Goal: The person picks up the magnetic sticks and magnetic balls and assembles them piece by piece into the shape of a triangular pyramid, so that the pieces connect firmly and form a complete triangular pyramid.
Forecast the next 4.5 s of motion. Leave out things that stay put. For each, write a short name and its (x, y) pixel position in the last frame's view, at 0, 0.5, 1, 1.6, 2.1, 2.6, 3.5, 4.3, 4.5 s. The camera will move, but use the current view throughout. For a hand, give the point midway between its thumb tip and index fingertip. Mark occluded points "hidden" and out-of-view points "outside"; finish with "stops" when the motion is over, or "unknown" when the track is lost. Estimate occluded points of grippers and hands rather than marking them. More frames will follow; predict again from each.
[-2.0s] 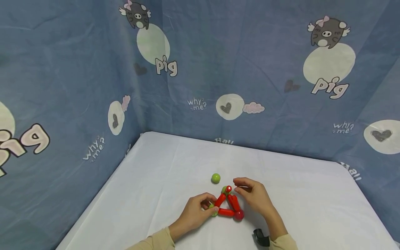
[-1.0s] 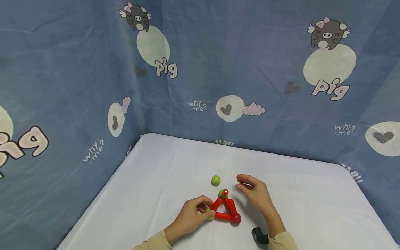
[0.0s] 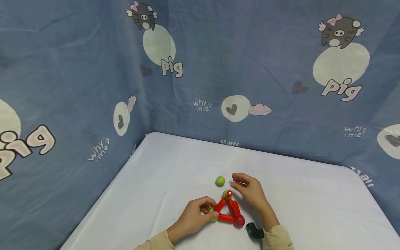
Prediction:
green magnetic ball: (220, 181) (220, 181) (220, 181) (220, 181) (220, 181) (220, 181) (226, 181) (231, 186) (231, 186)
right hand: (226, 179) (223, 180) (220, 180) (218, 180) (216, 180) (215, 179) (219, 178) (224, 183) (224, 183)

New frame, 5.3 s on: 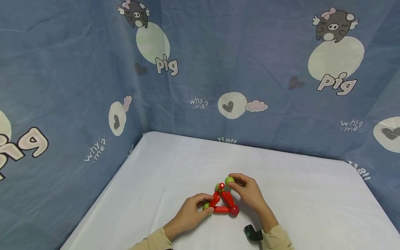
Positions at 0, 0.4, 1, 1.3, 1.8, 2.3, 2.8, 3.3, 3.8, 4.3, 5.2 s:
green magnetic ball: (229, 181) (229, 179) (228, 178) (227, 179) (224, 182) (224, 182) (223, 184) (221, 187) stops
left hand: (209, 203) (209, 202) (209, 201) (209, 201) (209, 201) (209, 201) (209, 201) (209, 201) (208, 200) (209, 200) (214, 186)
right hand: (222, 179) (222, 177) (222, 176) (220, 178) (217, 180) (216, 180) (215, 182) (213, 185) (212, 186) (211, 187) (224, 191)

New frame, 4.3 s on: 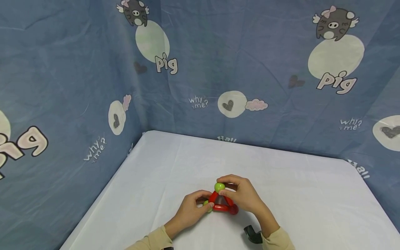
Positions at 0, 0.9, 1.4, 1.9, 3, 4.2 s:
left hand: (209, 199) (214, 185) (219, 187) (219, 188) unknown
right hand: (211, 186) (224, 190) (220, 196) stops

